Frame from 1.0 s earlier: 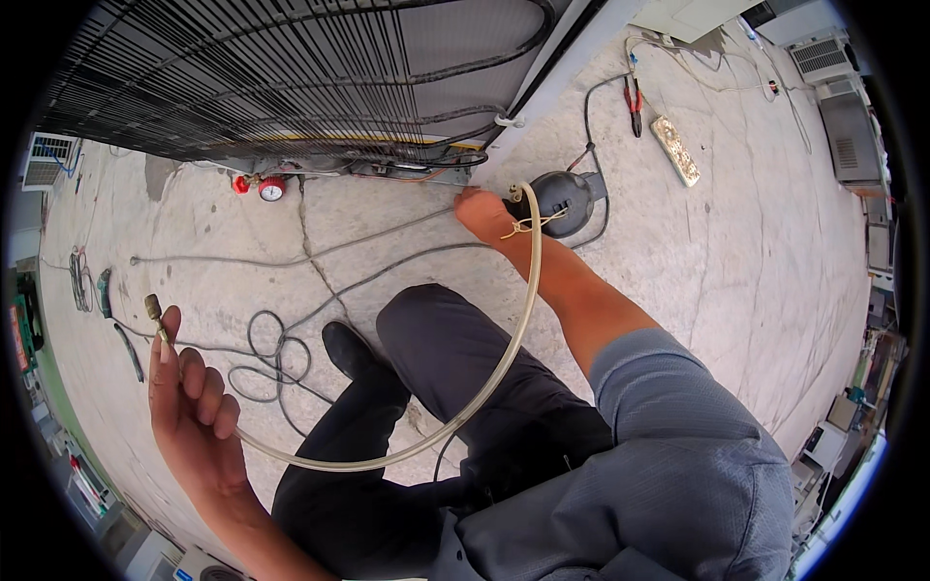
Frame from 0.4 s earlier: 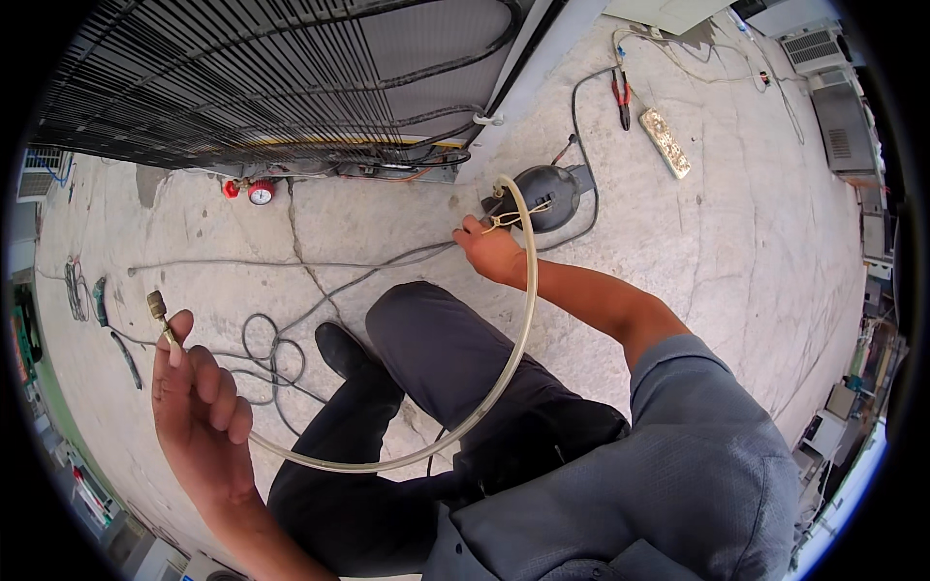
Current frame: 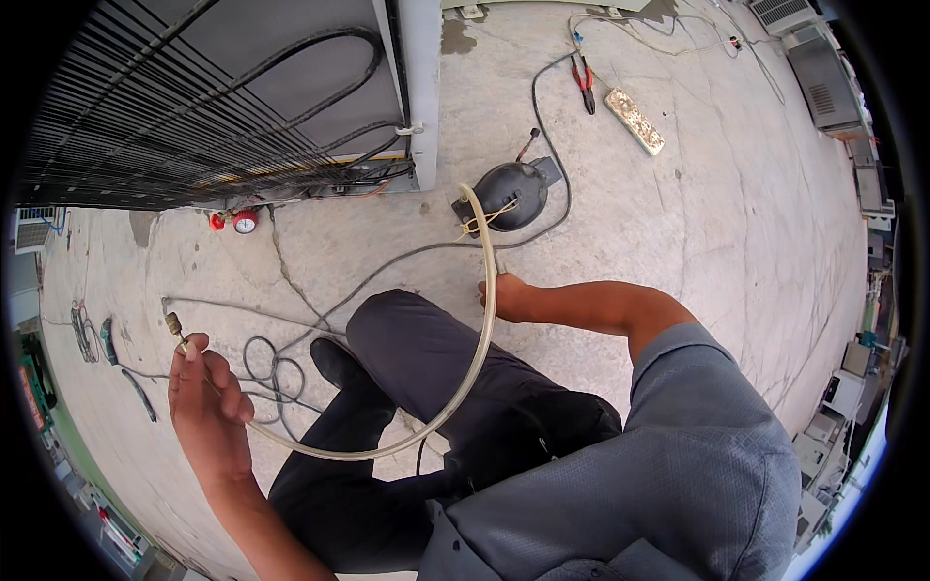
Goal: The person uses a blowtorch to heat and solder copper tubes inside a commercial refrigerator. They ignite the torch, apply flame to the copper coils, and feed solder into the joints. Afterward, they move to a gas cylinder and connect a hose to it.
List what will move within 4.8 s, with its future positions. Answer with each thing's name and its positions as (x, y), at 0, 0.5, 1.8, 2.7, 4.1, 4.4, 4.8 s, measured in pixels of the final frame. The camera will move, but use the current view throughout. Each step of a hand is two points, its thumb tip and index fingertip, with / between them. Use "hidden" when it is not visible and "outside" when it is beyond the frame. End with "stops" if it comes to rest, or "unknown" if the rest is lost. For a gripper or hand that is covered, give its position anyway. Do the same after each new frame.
clear hose with brass fitting: (436, 423) (410, 382) (368, 380) (219, 201) (289, 227) (315, 217) (285, 234)
grey power cord with plug: (481, 298) (659, 267) (665, 266) (693, 242) (657, 254) (667, 262) (610, 286)
left hand: (189, 348)/(203, 341) (165, 310)/(176, 304) (96, 270)/(128, 302) (101, 401)/(99, 396) (67, 410)/(112, 417) (83, 285)/(131, 336) (98, 271)/(125, 325)
right hand: (499, 311)/(499, 307) (665, 300)/(661, 284) (546, 322)/(557, 323) (500, 242)/(507, 224) (489, 315)/(497, 300) (514, 303)/(521, 290) (631, 154)/(640, 152)

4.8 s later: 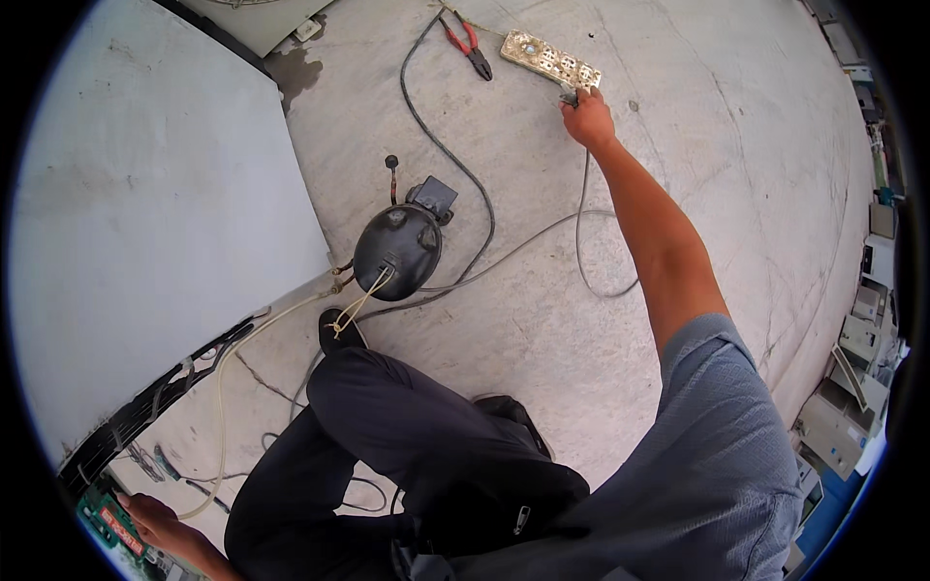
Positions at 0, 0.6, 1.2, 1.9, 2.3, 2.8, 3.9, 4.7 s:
clear hose with brass fitting: (218, 385) (225, 400) (227, 393) (228, 396) (226, 394) (222, 401) (245, 403) (221, 384)
grey power cord with plug: (584, 276) (599, 285) (621, 296) (639, 280) (655, 257) (670, 232) (570, 385) (570, 385)
stained white power strip: (551, 62) (526, 69) (499, 103) (498, 104) (497, 104) (497, 98) (483, 126) (483, 126)
left hand: (120, 494)/(153, 514) (124, 505)/(157, 523) (140, 530)/(174, 541) (151, 545)/(177, 546) (149, 543)/(181, 548) (138, 539)/(174, 544) (172, 536)/(194, 538) (175, 515)/(171, 510)
right hand: (563, 103)/(575, 96) (555, 89)/(563, 90) (532, 132)/(543, 137) (532, 132)/(531, 124) (535, 124)/(531, 126) (523, 129)/(521, 132) (442, 373)/(428, 360) (346, 431)/(347, 423)

